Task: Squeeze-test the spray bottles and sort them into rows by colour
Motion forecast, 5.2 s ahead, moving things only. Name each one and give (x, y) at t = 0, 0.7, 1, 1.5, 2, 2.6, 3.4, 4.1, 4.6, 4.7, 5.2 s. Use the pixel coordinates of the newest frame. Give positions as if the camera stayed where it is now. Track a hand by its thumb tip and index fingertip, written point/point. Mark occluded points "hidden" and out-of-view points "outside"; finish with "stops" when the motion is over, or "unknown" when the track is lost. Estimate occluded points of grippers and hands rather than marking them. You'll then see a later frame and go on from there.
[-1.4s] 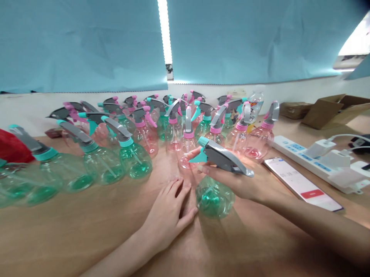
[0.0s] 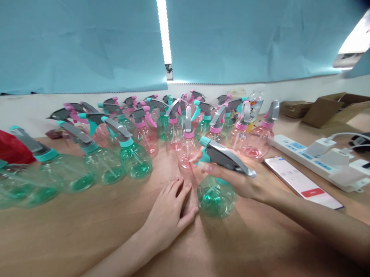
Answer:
right hand: (209, 170)/(202, 162) (204, 169)/(194, 160) (205, 169)/(188, 156) (207, 170)/(194, 161) (208, 170)/(189, 157) (208, 167)/(221, 172) (204, 170)/(191, 151) (203, 174)/(187, 149) (207, 171)/(193, 157) (206, 171)/(197, 163) (207, 172)/(187, 153)

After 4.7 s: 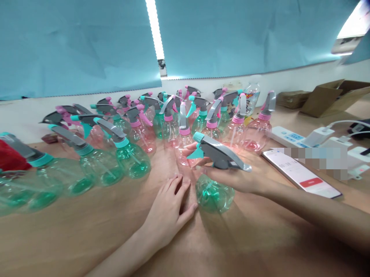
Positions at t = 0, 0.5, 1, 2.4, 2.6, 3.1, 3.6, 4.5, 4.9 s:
right hand: (202, 167)/(192, 160) (203, 169)/(182, 151) (209, 168)/(198, 165) (206, 168)/(189, 153) (205, 169)/(183, 152) (203, 173)/(180, 147) (201, 172)/(179, 157) (209, 173)/(185, 162) (213, 171)/(219, 167)

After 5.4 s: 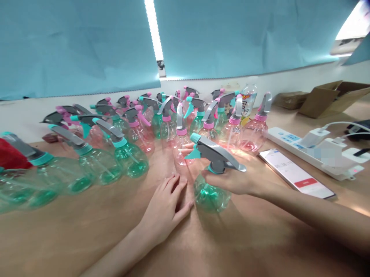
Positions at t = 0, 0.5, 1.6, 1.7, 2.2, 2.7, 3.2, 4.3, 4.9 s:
green spray bottle: (213, 177) (213, 176) (213, 180) (212, 180) (165, 167) (156, 153) (155, 150) (157, 146) (157, 146)
pink spray bottle: (182, 139) (182, 139) (182, 139) (182, 139) (182, 139) (182, 139) (182, 139) (180, 143) (192, 172)
left hand: (191, 201)/(189, 182) (190, 201)/(189, 182) (189, 202)/(187, 184) (188, 203)/(186, 185) (152, 209)/(154, 201) (156, 214)/(156, 198) (157, 215)/(157, 197) (155, 210)/(157, 196) (192, 203)/(180, 170)
right hand: (209, 170)/(191, 159) (199, 173)/(178, 155) (216, 195)/(211, 166) (217, 196)/(211, 167) (161, 178)/(164, 157) (147, 158)/(155, 140) (148, 153)/(153, 135) (174, 142)/(184, 128) (186, 177)/(190, 167)

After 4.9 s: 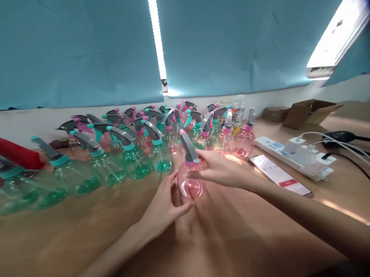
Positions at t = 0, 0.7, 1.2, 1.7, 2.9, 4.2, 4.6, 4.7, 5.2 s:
pink spray bottle: (191, 172) (217, 179) (207, 173) (209, 171) stops
left hand: (191, 200)/(181, 172) (219, 213)/(207, 179) (194, 207)/(189, 184) (191, 201)/(190, 183) stops
right hand: (187, 173)/(190, 167) (209, 169)/(198, 161) (203, 163)/(193, 159) (205, 163)/(205, 160) (203, 165)/(194, 159) (202, 165)/(190, 154) (202, 165)/(189, 151) (205, 167)/(193, 156) (207, 167)/(200, 162)

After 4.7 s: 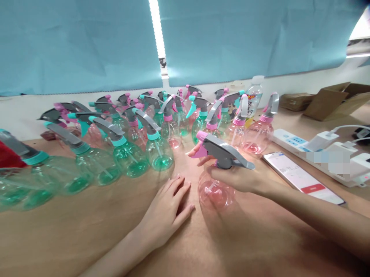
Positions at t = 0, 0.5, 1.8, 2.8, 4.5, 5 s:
right hand: (211, 170)/(196, 156) (214, 170)/(205, 162) (207, 170)/(185, 147) (212, 169)/(188, 143) (211, 169)/(194, 155) (210, 168)/(194, 153)

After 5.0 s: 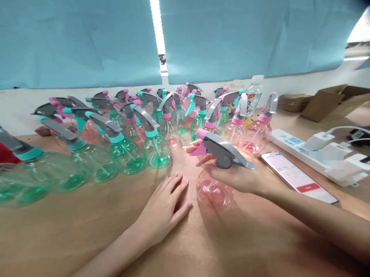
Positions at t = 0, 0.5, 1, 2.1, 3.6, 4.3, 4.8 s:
right hand: (207, 166)/(192, 151) (208, 166)/(190, 149) (209, 166)/(192, 150) (212, 170)/(193, 156) (211, 170)/(188, 146) (208, 167)/(190, 149) (206, 168)/(188, 142)

